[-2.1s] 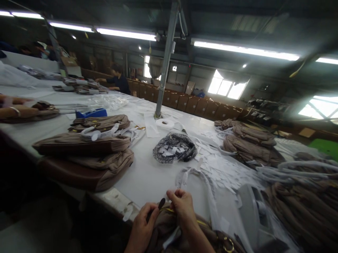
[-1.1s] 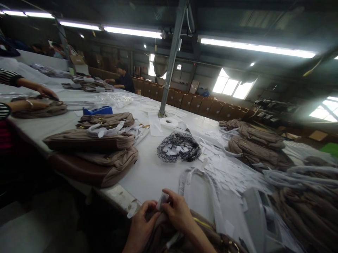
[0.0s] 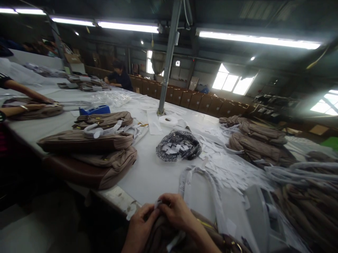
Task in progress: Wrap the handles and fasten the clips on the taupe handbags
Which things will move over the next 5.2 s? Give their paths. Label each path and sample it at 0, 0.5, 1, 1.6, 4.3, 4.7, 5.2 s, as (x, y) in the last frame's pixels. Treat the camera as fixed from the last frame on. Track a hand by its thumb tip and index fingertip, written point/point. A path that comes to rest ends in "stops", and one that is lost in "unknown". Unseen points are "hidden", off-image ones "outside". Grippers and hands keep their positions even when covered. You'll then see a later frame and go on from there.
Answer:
taupe handbag with white-wrapped handles: (186, 238) (187, 239) (187, 240) (189, 241) outside outside outside
small white paper wrap: (158, 204) (160, 205) (160, 203) (163, 203) stops
right hand: (163, 207)/(157, 209) (163, 207)/(159, 208) (165, 207)/(161, 210) (167, 207)/(164, 210) (266, 252)/(260, 252) (166, 216)/(163, 222) (165, 209)/(164, 212)

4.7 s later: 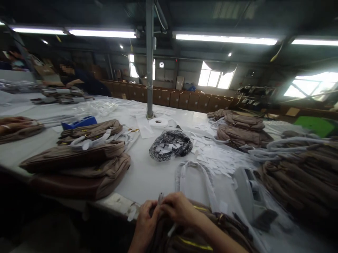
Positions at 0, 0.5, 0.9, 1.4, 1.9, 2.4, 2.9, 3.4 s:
taupe handbag with white-wrapped handles: (195, 235) (192, 232) (192, 229) (193, 229) (196, 229) (201, 236) (202, 237) (200, 227)
small white paper wrap: (161, 198) (160, 197) (160, 199) (159, 200) (158, 199) (155, 209) (161, 199) hidden
left hand: (160, 205)/(160, 207) (158, 205)/(159, 208) (157, 204)/(158, 209) (158, 206)/(159, 211) (157, 206)/(158, 209) (155, 211)/(155, 204) (158, 217)/(161, 207) (163, 187)/(157, 182)
right hand: (163, 207)/(161, 213) (163, 202)/(162, 206) (163, 205)/(163, 211) (164, 203)/(163, 205) (164, 208)/(158, 207) (161, 214)/(156, 212) (164, 201)/(163, 198) (189, 187)/(184, 187)

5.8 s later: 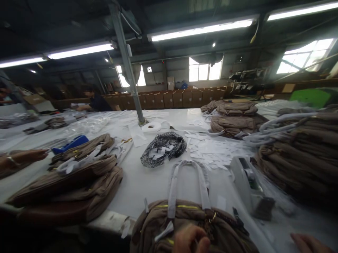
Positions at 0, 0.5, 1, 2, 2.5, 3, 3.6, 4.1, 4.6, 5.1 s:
leopard-print charm with gold ring clip: (210, 226) (210, 226) (210, 226) (206, 241) (214, 252) (217, 251) (220, 246) (219, 248) (214, 247) (214, 247)

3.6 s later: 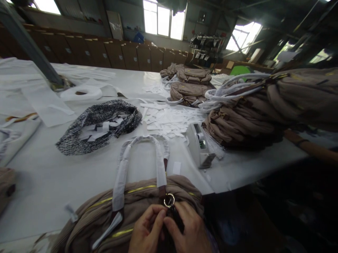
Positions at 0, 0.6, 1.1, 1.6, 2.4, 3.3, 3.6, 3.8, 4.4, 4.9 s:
leopard-print charm with gold ring clip: (172, 213) (172, 214) (167, 216) (168, 214) (167, 214) (168, 217) (167, 220) (167, 220) (165, 211) (166, 212)
left hand: (166, 211)/(166, 215) (169, 209)/(169, 217) (165, 215)/(165, 221) (164, 214)/(165, 220) (158, 212)/(160, 218) (167, 207)/(168, 213) (167, 205)/(168, 212) (166, 207)/(167, 210) (164, 203)/(164, 212) (164, 208)/(163, 218)
right hand: (168, 217)/(168, 209) (176, 221)/(173, 202) (177, 220)/(171, 209) (173, 216)/(171, 206) (174, 216)/(173, 217) (173, 214)/(168, 215) (173, 202)/(169, 207) (170, 201)/(169, 210) (171, 216)/(168, 206) (171, 212)/(168, 209)

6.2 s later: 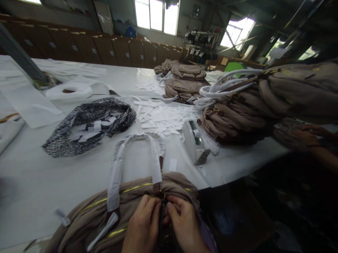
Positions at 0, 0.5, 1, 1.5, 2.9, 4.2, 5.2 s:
taupe handbag with white-wrapped handles: (129, 212) (129, 211) (129, 210) (130, 216) (130, 216) (132, 216) (136, 213)
left hand: (159, 205)/(162, 210) (157, 201)/(157, 201) (158, 198)/(157, 204) (155, 199)/(156, 198) (162, 197)/(159, 204) (164, 184)/(167, 188) (160, 186)/(163, 182)
right hand: (166, 200)/(165, 199) (162, 200)/(166, 199) (165, 194)/(164, 202) (177, 186)/(174, 190) (167, 193)/(164, 195) (168, 190)/(164, 187) (172, 182)/(169, 188)

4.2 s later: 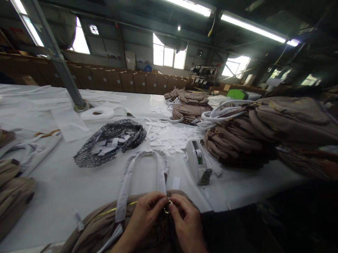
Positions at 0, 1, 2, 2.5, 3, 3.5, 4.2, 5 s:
leopard-print charm with gold ring clip: (166, 219) (163, 223) (162, 228) (162, 228) (160, 229) (158, 230) (153, 228) hidden
left hand: (167, 198)/(169, 204) (163, 202)/(166, 198) (160, 212)/(159, 217) (161, 211)/(161, 217) (157, 209)/(156, 220) (141, 225)/(135, 237) (151, 210)/(152, 210) (152, 213)/(152, 216)
right hand: (170, 205)/(167, 202) (175, 200)/(172, 206) (167, 205)/(163, 209) (167, 203)/(161, 206) (162, 210)/(157, 214) (167, 198)/(164, 202) (159, 214)/(157, 219) (156, 218)/(153, 223)

